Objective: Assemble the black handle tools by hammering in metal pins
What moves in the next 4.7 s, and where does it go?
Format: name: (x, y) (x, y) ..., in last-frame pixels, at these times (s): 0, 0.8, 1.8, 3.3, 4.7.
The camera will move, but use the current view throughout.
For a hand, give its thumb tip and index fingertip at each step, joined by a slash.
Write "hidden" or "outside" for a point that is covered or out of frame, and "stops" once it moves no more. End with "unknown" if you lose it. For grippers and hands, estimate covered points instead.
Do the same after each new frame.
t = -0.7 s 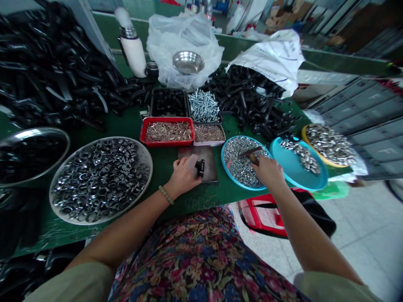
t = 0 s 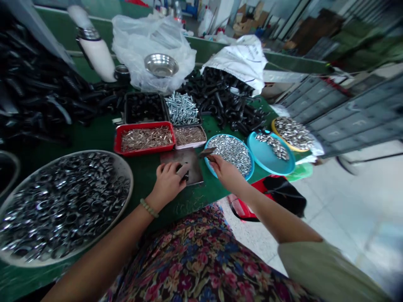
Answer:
wooden-handled hammer: (210, 157) (248, 168) stops
black plastic handle with adjuster: (184, 174) (183, 164) (177, 169) (182, 188) (173, 178)
black plastic lever handle: hidden hidden hidden (213, 185) (178, 164)
chrome spring piece: hidden hidden (190, 166) (184, 161) (189, 172)
left hand: (184, 180)/(189, 166) (193, 157)/(181, 144) (190, 172)/(181, 151) (190, 166)/(190, 164) (150, 134)/(153, 130)
right hand: (212, 163)/(209, 158) (269, 149)/(272, 147) (193, 170)/(190, 166) (201, 155)/(200, 167) (164, 134)/(162, 135)

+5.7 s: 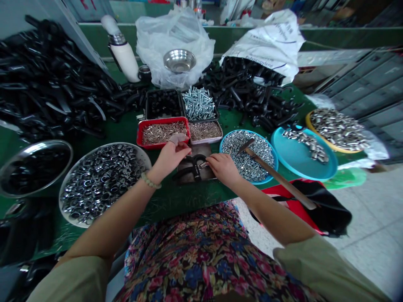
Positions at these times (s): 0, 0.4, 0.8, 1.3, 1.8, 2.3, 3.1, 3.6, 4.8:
wooden-handled hammer: (266, 166) (253, 154) (242, 154) (209, 158) (250, 151) (265, 167) (265, 167) (265, 167) (222, 155)
black plastic handle with adjuster: (187, 171) (193, 169) (195, 170) (191, 168) (199, 167) (190, 166) stops
black plastic lever handle: (194, 159) (199, 157) (200, 157) (197, 156) (203, 156) (201, 173) stops
chrome spring piece: (203, 165) (204, 166) (204, 165) (203, 163) (207, 160) (198, 160) (195, 156) stops
left hand: (190, 149)/(189, 140) (193, 160)/(197, 148) (196, 167)/(199, 162) (189, 171)/(192, 155) (194, 168)/(199, 159) (195, 140)/(191, 141) (199, 126)/(201, 127) (191, 162)/(193, 161) (194, 172)/(193, 169)
right hand: (209, 163)/(207, 161) (251, 156)/(252, 151) (239, 159)/(236, 154) (210, 165)/(206, 158) (250, 153)/(252, 147) (205, 130)/(206, 130) (198, 151)/(198, 152) (200, 157)/(197, 157) (229, 163)/(225, 154)

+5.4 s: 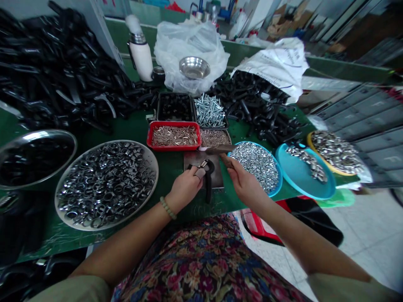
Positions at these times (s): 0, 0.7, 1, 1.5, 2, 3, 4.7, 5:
wooden-handled hammer: (227, 160) (240, 171) (266, 168) (273, 186) stops
left hand: (201, 179)/(202, 177) (212, 135)/(211, 138) (215, 130)/(214, 131) (206, 157)/(206, 157) (202, 173)/(204, 173) (204, 173)/(206, 169) (65, 142)/(68, 152) (87, 143)/(94, 143)
right hand: (227, 169)/(221, 159) (239, 178)/(234, 166) (266, 174)/(268, 165) (239, 167)/(235, 163) (219, 164)/(217, 166) (248, 172)/(245, 165) unknown

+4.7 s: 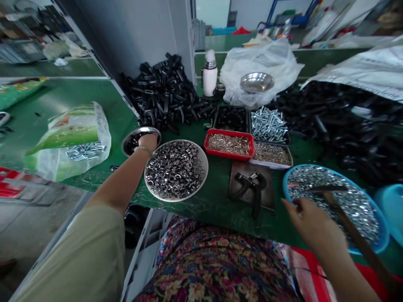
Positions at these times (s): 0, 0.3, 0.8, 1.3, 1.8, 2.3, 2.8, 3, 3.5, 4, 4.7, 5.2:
black plastic handle with adjuster: (244, 185) (244, 185) (256, 199) (275, 182) (182, 178) (108, 175) (113, 174) stops
black plastic lever handle: (257, 199) (263, 196) (279, 208) (292, 193) (190, 185) (125, 179) stops
chrome spring piece: (254, 176) (254, 176) (264, 177) (276, 171) (179, 164) (118, 160) hidden hidden hidden hidden hidden hidden
silver bolt: hidden hidden hidden hidden hidden hidden hidden (283, 132) (305, 188) (270, 182) (257, 197) (251, 189)
small black knob: hidden hidden hidden hidden hidden hidden hidden hidden hidden (262, 178) (253, 201) (255, 197)
left hand: (158, 136)/(159, 142) (172, 137)/(175, 138) (247, 183)/(243, 178) (239, 187)/(236, 178) unknown

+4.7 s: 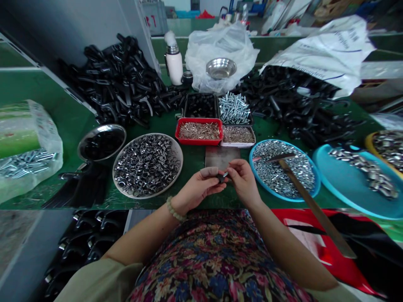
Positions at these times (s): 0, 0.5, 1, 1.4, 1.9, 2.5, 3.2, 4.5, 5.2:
silver bolt: (225, 174) (221, 168) (233, 172) (300, 177) (265, 171) (240, 166) (236, 167) (240, 160) (239, 166)
small black knob: (222, 179) (224, 175) (238, 180) (299, 187) (268, 182) (250, 172) (245, 172) (245, 168) (242, 174)
black plastic handle: hidden hidden hidden hidden hidden hidden hidden (138, 102) (218, 159)
left hand: (222, 179)/(223, 174) (174, 153)/(177, 154) (232, 177)/(227, 163) (268, 166)/(269, 167) (269, 165)/(271, 162) (233, 164)/(236, 161) (221, 164)/(231, 162) (139, 99)/(128, 83) (225, 159)/(218, 146)
right hand: (228, 169)/(230, 166) (225, 175)/(223, 172) (240, 189)/(230, 178) (304, 187)/(304, 181) (272, 186)/(268, 178) (248, 173)/(242, 166) (244, 173)/(237, 166) (247, 168)/(244, 164) (250, 180)/(238, 171)

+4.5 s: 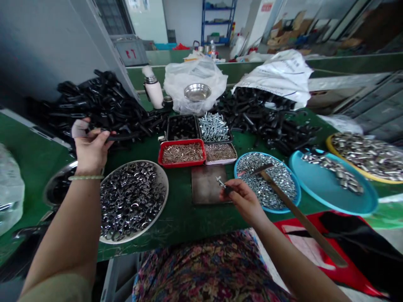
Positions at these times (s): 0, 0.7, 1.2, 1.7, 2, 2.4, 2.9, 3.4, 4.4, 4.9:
wooden-handled hammer: (286, 201) (286, 201) (286, 201) (286, 201) (286, 201) (286, 201) (286, 201) (286, 201) (267, 178) (227, 181)
silver bolt: (221, 183) (221, 189) (217, 199) hidden hidden hidden hidden hidden hidden hidden
small black knob: (227, 191) (225, 198) (221, 203) (226, 209) (220, 206) (206, 194) hidden hidden hidden hidden
black plastic handle: (112, 137) (200, 184) (209, 194) (211, 201) (205, 198) (199, 191) (209, 185) (211, 187) stops
left hand: (114, 134)/(101, 121) (207, 184)/(200, 170) (221, 201)/(217, 186) (223, 209)/(216, 186) (216, 205)/(212, 185) (208, 195)/(199, 170) (210, 196)/(216, 186) (210, 196)/(211, 179) stops
right hand: (229, 191)/(226, 186) (233, 203)/(220, 195) (226, 213)/(217, 208) (228, 211)/(223, 202) (221, 206)/(217, 193) (209, 191)/(211, 187) (192, 151)/(190, 151) (202, 158)/(201, 159) (270, 186)/(272, 180) (231, 188)/(227, 183)

